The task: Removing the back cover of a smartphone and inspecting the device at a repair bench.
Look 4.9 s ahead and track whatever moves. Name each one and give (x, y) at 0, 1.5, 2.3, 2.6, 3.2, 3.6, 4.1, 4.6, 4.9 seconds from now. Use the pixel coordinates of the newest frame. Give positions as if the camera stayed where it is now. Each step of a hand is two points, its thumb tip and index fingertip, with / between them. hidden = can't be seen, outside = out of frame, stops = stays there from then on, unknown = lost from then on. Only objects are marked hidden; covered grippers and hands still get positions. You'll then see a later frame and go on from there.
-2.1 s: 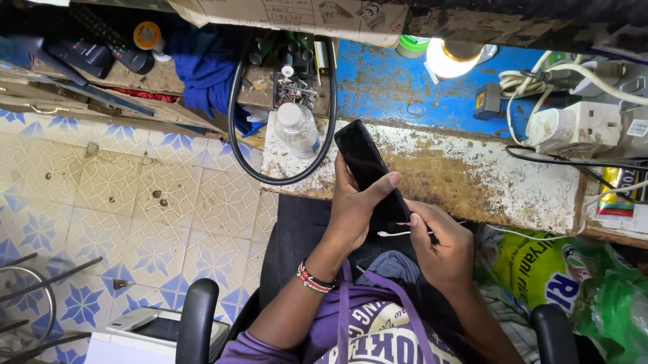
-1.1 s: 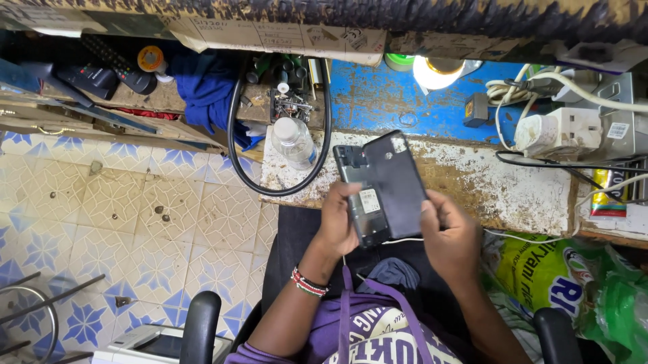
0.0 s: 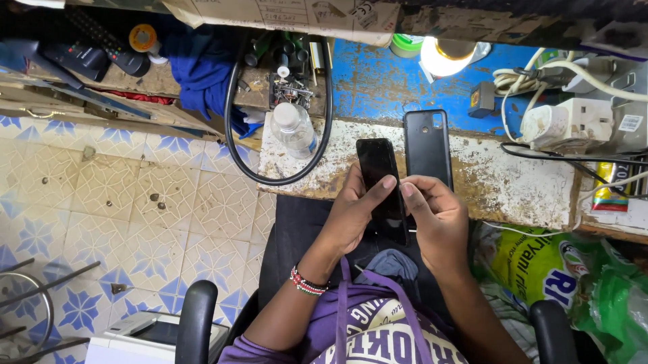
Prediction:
black touchscreen smartphone: (382, 187) (397, 182) (408, 186) (408, 186) (406, 185) stops
left hand: (390, 176)/(387, 169) (425, 205)/(380, 159) (424, 209)/(385, 145) (423, 208)/(385, 145) (423, 211)/(385, 147) stops
right hand: (407, 187)/(403, 182) (421, 188)/(413, 188) (425, 194)/(418, 190) stops

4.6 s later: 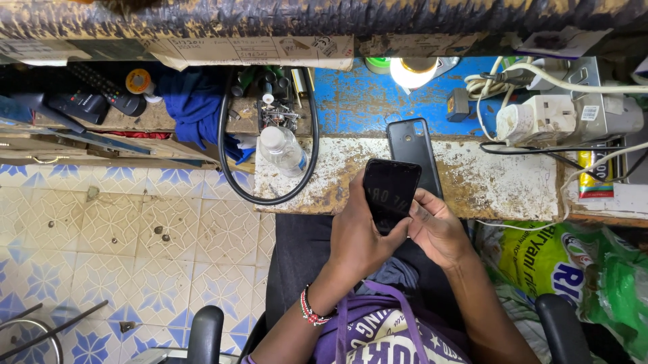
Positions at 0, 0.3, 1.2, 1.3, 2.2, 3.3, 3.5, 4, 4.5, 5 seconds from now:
black touchscreen smartphone: (391, 193) (389, 193) (387, 195) (387, 195) (385, 196) (377, 197) (385, 195) (382, 202) (363, 210) (355, 203)
left hand: (407, 219)/(364, 161) (408, 220)/(364, 161) (408, 219)/(369, 175) (409, 220)/(368, 176) (409, 225)/(363, 178) (376, 215)/(366, 167) (387, 218)/(367, 165) (348, 187)/(363, 159) (322, 183)/(390, 175) (314, 178)/(383, 169)
right hand: (411, 203)/(405, 201) (411, 202)/(405, 200) (409, 207)/(409, 203) (409, 208)/(408, 202) (411, 203)/(404, 204) (403, 229)/(382, 210) (387, 239)/(377, 231) (382, 249)/(381, 259) (390, 239)/(371, 244) (402, 272)/(357, 268)

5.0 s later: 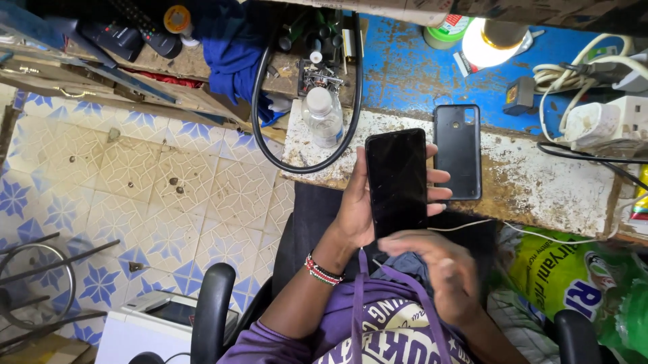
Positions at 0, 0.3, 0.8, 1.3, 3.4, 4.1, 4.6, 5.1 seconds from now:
black touchscreen smartphone: (397, 183) (413, 193) (403, 190) (396, 164) (402, 173) (405, 181) (416, 181) (419, 182)
left hand: (358, 150)/(434, 151) (377, 154)/(447, 157) (368, 157)/(438, 160) (363, 123)/(427, 126) (383, 122)/(448, 145) (376, 133)/(438, 143) (382, 139)/(447, 144) (385, 137)/(452, 142)
right hand: (447, 264)/(389, 251) (515, 213)/(426, 179) (433, 260)/(390, 241) (509, 206)/(509, 196) unknown

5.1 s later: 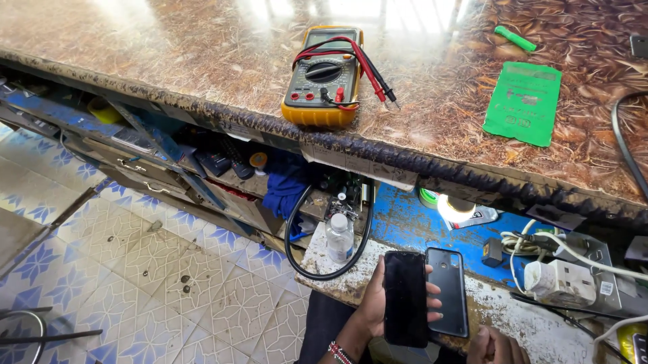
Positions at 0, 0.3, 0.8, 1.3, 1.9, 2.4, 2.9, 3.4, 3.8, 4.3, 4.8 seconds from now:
black touchscreen smartphone: (405, 298) (404, 298) (355, 266) (368, 270) (407, 291) (405, 288) (410, 290) (405, 296) (430, 293) (430, 323) (427, 326)
left hand: (380, 255)/(432, 270) (379, 256)/(431, 270) (333, 230)/(375, 235) (349, 244)/(382, 241) (390, 254)/(423, 269) (389, 255)/(422, 270) (391, 254)/(429, 270) (388, 255)/(425, 269) (403, 256)/(444, 262) (407, 288)/(437, 291) (406, 294)/(431, 293)
right hand: (487, 326)/(481, 331) (485, 329)/(479, 332) (590, 359)/(577, 351) outside outside outside outside outside outside outside outside

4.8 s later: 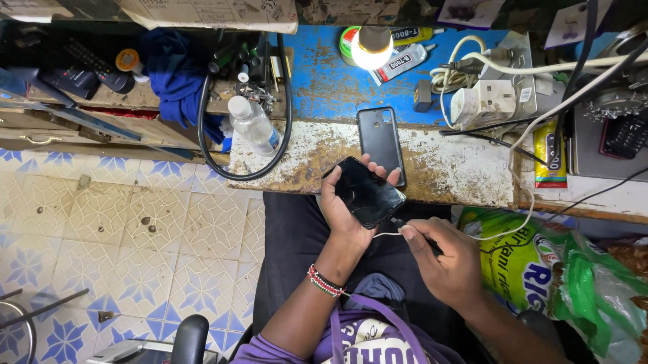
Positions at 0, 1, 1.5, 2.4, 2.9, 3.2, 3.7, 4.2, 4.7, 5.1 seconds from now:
black touchscreen smartphone: (366, 192) (351, 186) (362, 183) (376, 193) stops
thin black charging cable: (572, 206) (569, 207) (552, 208) (527, 214) stops
left hand: (339, 168)/(365, 160) (322, 165)/(351, 139) (323, 167)/(381, 135) (330, 163)/(411, 150) stops
right hand: (407, 233)/(404, 231) (403, 234)/(396, 243) (394, 239)/(394, 261) (386, 247)/(378, 255) stops

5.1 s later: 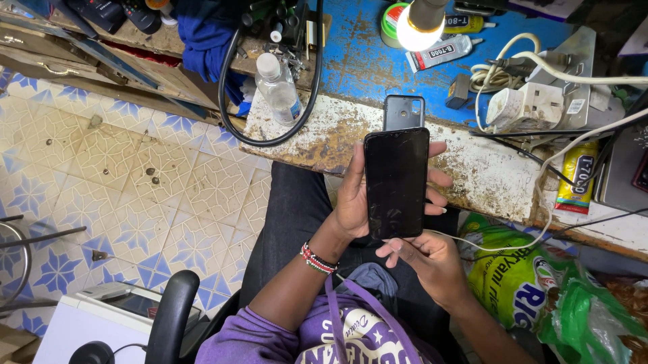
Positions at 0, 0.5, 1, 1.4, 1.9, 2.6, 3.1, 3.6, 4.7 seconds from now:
black touchscreen smartphone: (396, 183) (396, 184) (395, 183) (395, 183) (395, 184) (397, 187) (397, 187) (398, 187) (410, 191)
left hand: (356, 145)/(442, 146) (357, 146)/(443, 147) (356, 143)/(440, 145) (355, 144)/(440, 145) (356, 145)/(440, 147) (356, 147)/(442, 150) (357, 147)/(442, 150) (357, 147)/(442, 150) (375, 152)/(450, 159)
right hand: (392, 241)/(380, 251) (392, 241)/(381, 250) (391, 242)/(381, 253) (392, 242)/(380, 253) (391, 243)/(381, 254) (390, 243)/(380, 254) (390, 243)/(381, 256) (390, 243)/(379, 253) (420, 228)/(407, 228)

